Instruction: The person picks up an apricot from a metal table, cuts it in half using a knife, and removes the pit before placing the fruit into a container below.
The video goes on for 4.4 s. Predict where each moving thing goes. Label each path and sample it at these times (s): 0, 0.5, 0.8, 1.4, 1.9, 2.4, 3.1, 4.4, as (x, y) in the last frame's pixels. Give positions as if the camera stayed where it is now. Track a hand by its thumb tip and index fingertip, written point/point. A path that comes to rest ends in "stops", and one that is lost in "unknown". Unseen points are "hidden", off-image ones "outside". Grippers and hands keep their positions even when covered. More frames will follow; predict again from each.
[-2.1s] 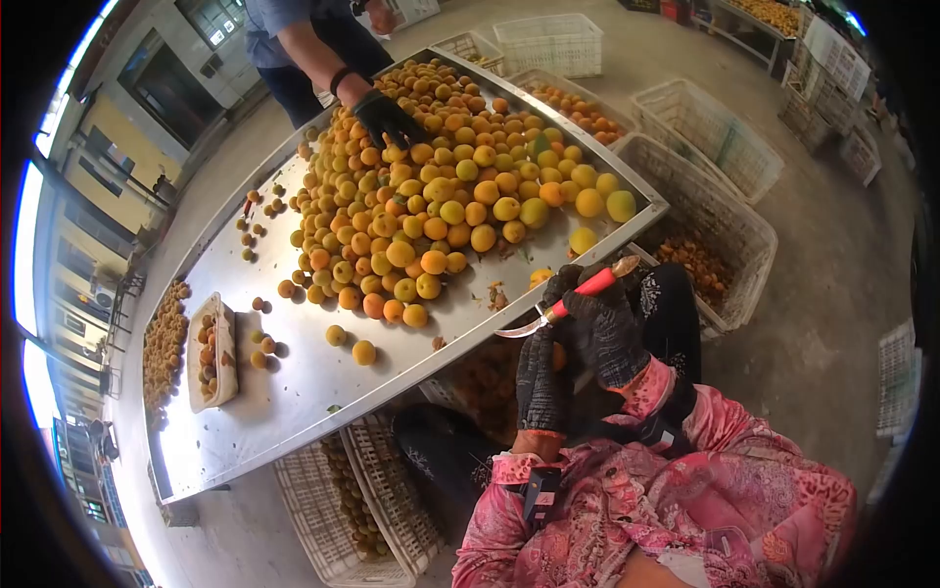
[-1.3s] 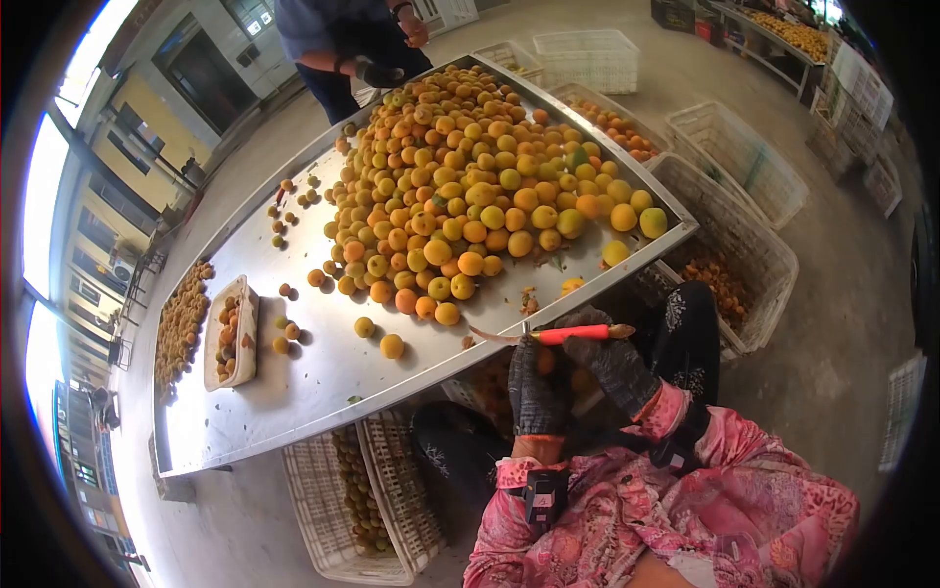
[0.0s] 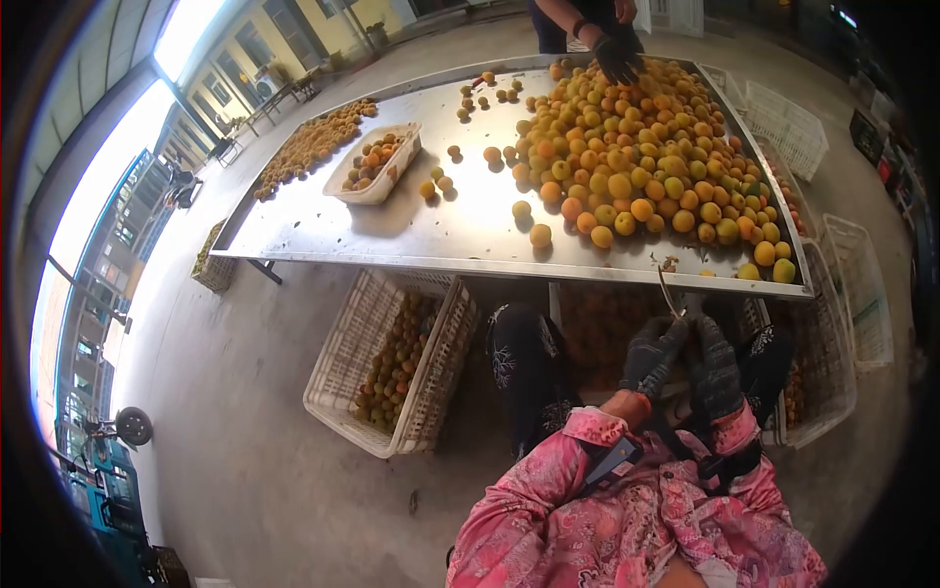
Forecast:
red-handled curved knife: (681, 316) (726, 296) (726, 297) (738, 284) (732, 279) (724, 282) (673, 300) (679, 312)
cut apricot half: hidden (606, 308) (586, 308) hidden hidden hidden hidden hidden
orange apricot: (586, 222) (586, 222) (586, 222) (586, 222) (592, 224) (626, 223) (638, 269) (656, 282)
left hand: (682, 322)/(681, 324) (610, 319)/(610, 294) (600, 320)/(580, 288) (600, 242)/(600, 215) (594, 233)/(591, 208) (625, 226)/(623, 209) (650, 269)/(642, 250) (657, 287)/(655, 265)
right hand: (692, 352)/(697, 328) (732, 293)/(728, 286) (732, 287)/(725, 285) (747, 277)/(735, 279) (738, 282)/(726, 283) (721, 291)/(719, 284) (676, 323)/(674, 300) (679, 337)/(677, 314)

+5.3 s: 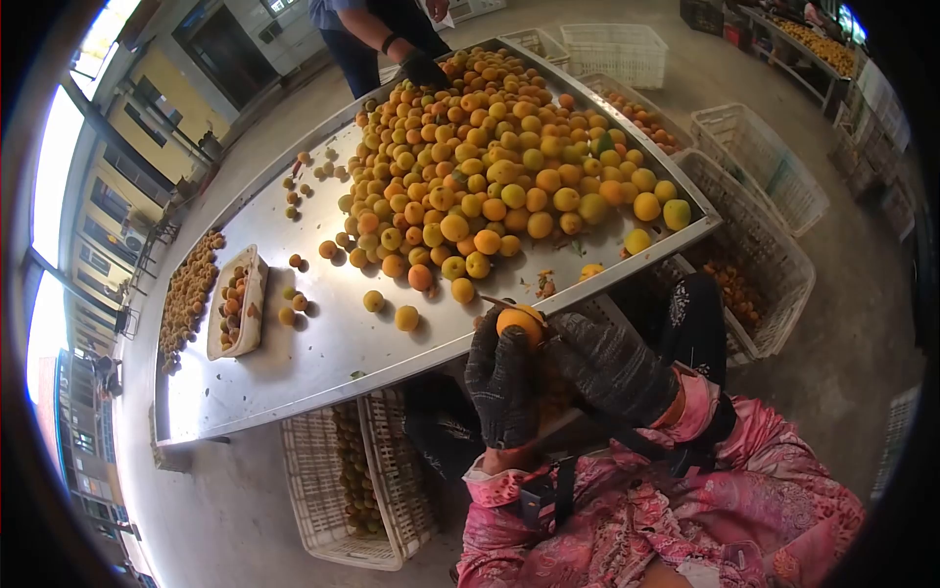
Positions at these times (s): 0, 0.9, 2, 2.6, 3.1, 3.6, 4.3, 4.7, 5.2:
red-handled curved knife: (540, 322) (535, 319) (556, 329) (542, 362) (577, 319) (618, 270) (578, 317) (542, 342) (543, 355)
orange apricot: (520, 325) (521, 316) (495, 330) (534, 370) (506, 367) (547, 357) (553, 365) (527, 353) (538, 359)
left hand: (513, 329)/(516, 312) (514, 321)/(527, 317) (493, 328)/(503, 325) (502, 353)/(524, 347) (501, 359)/(511, 347) (553, 350)/(555, 339) (544, 334)/(563, 324) (503, 339)/(540, 333) (521, 347)/(538, 354)
right hand: (569, 370)/(554, 343) (560, 370)/(547, 329) (562, 367)/(551, 339) (537, 391)/(533, 348) (563, 320)/(557, 305) (594, 270)/(588, 253) (548, 315)/(547, 299) (544, 339)/(532, 317) (553, 376)/(544, 352)

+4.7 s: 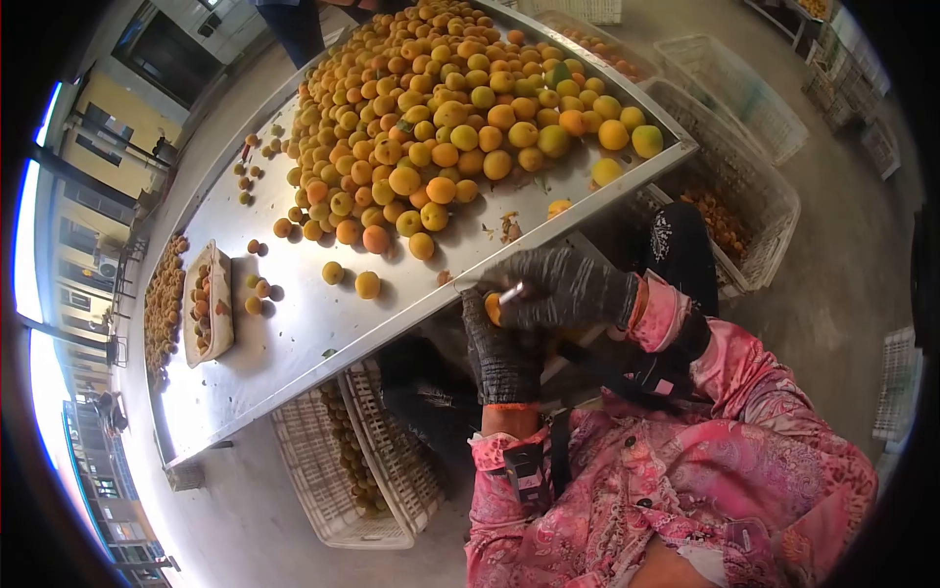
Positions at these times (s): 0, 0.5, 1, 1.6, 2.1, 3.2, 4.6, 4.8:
red-handled curved knife: (508, 294) (513, 308) (501, 192) (442, 224) (478, 253) (449, 288) (455, 278) (503, 273)
orange apricot: (441, 190) (441, 190) (441, 190) (441, 245) (438, 280) (443, 273) (454, 263) (443, 282)
left hand: (466, 295)/(507, 283) (489, 300)/(510, 306) (494, 318)/(492, 316) (414, 278)/(422, 256) (412, 309)/(384, 273) (402, 315)/(409, 282) (426, 282)/(450, 276) (428, 292)/(432, 285)
right hand: (510, 291)/(493, 267) (527, 330)/(514, 304) (504, 214)/(504, 191) (442, 260)/(426, 226) (511, 288)/(488, 271) (485, 339)/(454, 306) (490, 323)/(461, 299) (509, 318)/(492, 278)

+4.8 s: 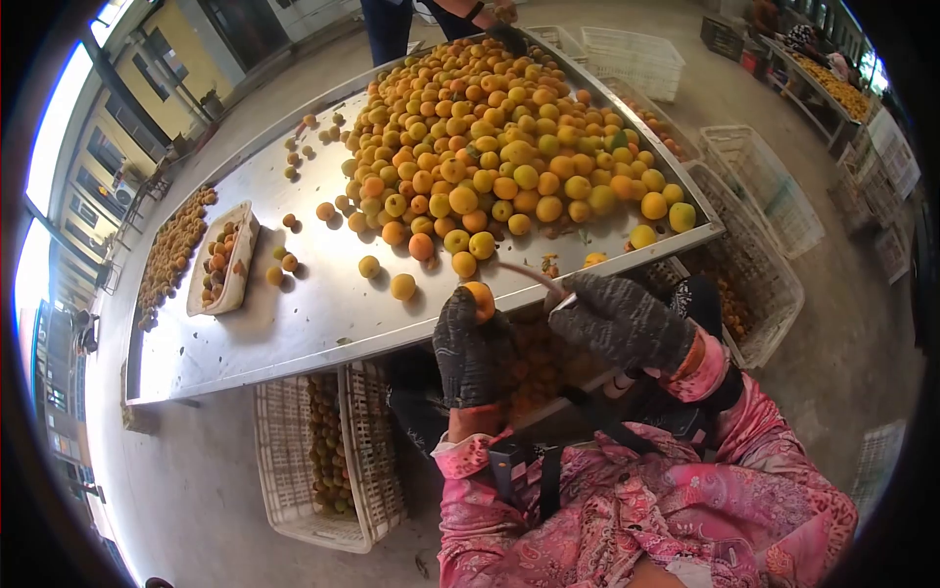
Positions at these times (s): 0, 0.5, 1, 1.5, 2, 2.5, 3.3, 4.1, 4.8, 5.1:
red-handled curved knife: (558, 295) (533, 323) (576, 304) (567, 309) (597, 297) (652, 244) (619, 280) (640, 282) (626, 230) (602, 269)
orange apricot: (477, 301) (525, 334) (547, 326) (521, 315) (507, 329) (545, 341) (549, 345) (556, 333) stops
left hand: (478, 300)/(480, 296) (495, 318)/(520, 318) (503, 344)/(504, 328) (517, 316)/(505, 300) (481, 312)/(518, 309) (514, 318)/(552, 316) (525, 321)/(546, 318) (548, 323)/(551, 313) (564, 328)/(561, 318) (569, 334)/(559, 328)
right hand: (558, 333)/(545, 298) (525, 357)/(523, 308) (565, 331)/(545, 311) (546, 327)/(539, 302) (576, 299)/(564, 293) (620, 243)/(597, 235) (585, 280)/(570, 264) (595, 279)/(591, 268) (604, 238)/(595, 221) (605, 234)/(605, 224)

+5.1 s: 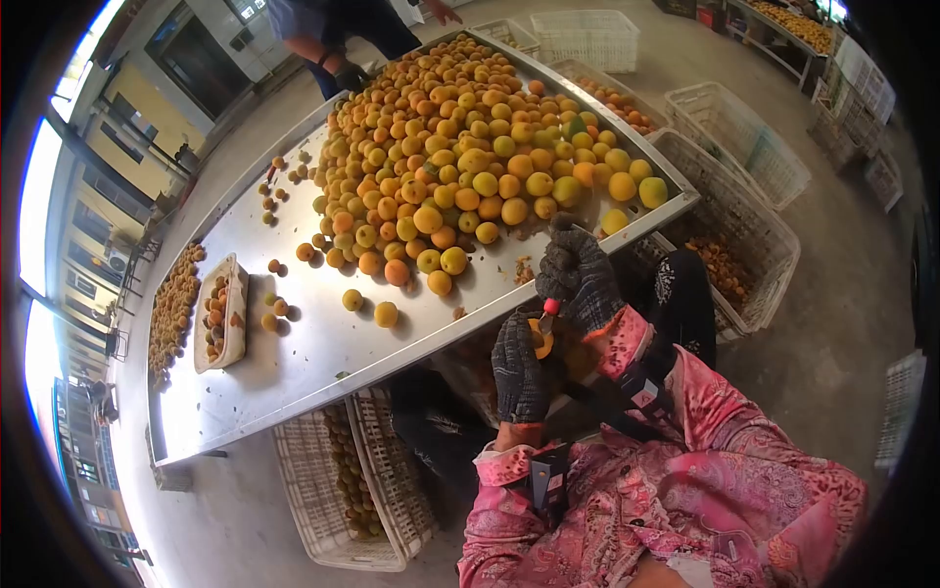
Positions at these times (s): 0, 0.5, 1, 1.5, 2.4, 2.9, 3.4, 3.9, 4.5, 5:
red-handled curved knife: (566, 269) (579, 243) (526, 343) (517, 324) (510, 338) (517, 246) (543, 231) (473, 284) (477, 313) (476, 298)
orange apricot: (540, 338) (526, 335) (511, 332) (497, 329) (495, 336) hidden hidden hidden hidden hidden
yellow apricot: (386, 313) (386, 313) (386, 313) (386, 313) (386, 313) (386, 313) (385, 311) (416, 282) (446, 311) (453, 293)
left hand: (545, 338)/(533, 334) (542, 332)/(530, 315) (560, 340)/(551, 323) (474, 321)/(502, 305) (481, 340)/(493, 328) (496, 360)/(493, 352) (396, 307)/(373, 311) (415, 291)/(412, 265) (456, 329)/(439, 289) (445, 303)/(443, 276)
right hand: (563, 233)/(561, 222) (552, 249)/(544, 243) (503, 332)/(495, 322) (513, 329)/(502, 308) (502, 356)/(493, 332) (510, 269)/(514, 243) (533, 238)/(526, 228) (501, 313)/(477, 292) (497, 343)/(481, 324) (511, 352)/(484, 318)

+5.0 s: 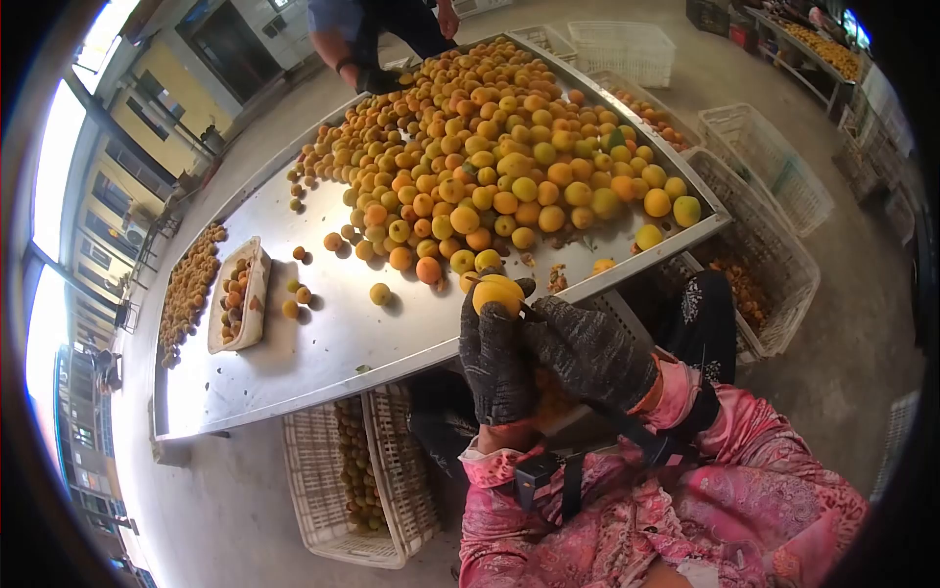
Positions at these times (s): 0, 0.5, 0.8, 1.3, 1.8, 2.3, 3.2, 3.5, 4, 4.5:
red-handled curved knife: (520, 303) (529, 301) (542, 291) (542, 297) (543, 304) (540, 300) (533, 302) (532, 306) (543, 312) (542, 345)
yellow apricot: (498, 295) (504, 299) (515, 291) (513, 291) (519, 293) (520, 296) (510, 296) (511, 296) (533, 336) (533, 345)
left hand: (491, 306)/(486, 277) (503, 308)/(509, 299) (510, 300)/(517, 287) (517, 297)/(522, 287) (526, 301)/(529, 288) (527, 304)/(528, 288) (510, 292)/(524, 297) (516, 301)/(518, 298) (518, 323)/(535, 313) (504, 331)/(525, 323)
right hand: (549, 359)/(527, 323) (554, 353)/(541, 317) (562, 338)/(543, 313) (573, 339)/(553, 315) (560, 344)/(544, 320) (559, 346)/(542, 323) (547, 338)/(534, 316) (545, 332)/(532, 322) (538, 366)/(521, 312) (536, 371)/(536, 330)

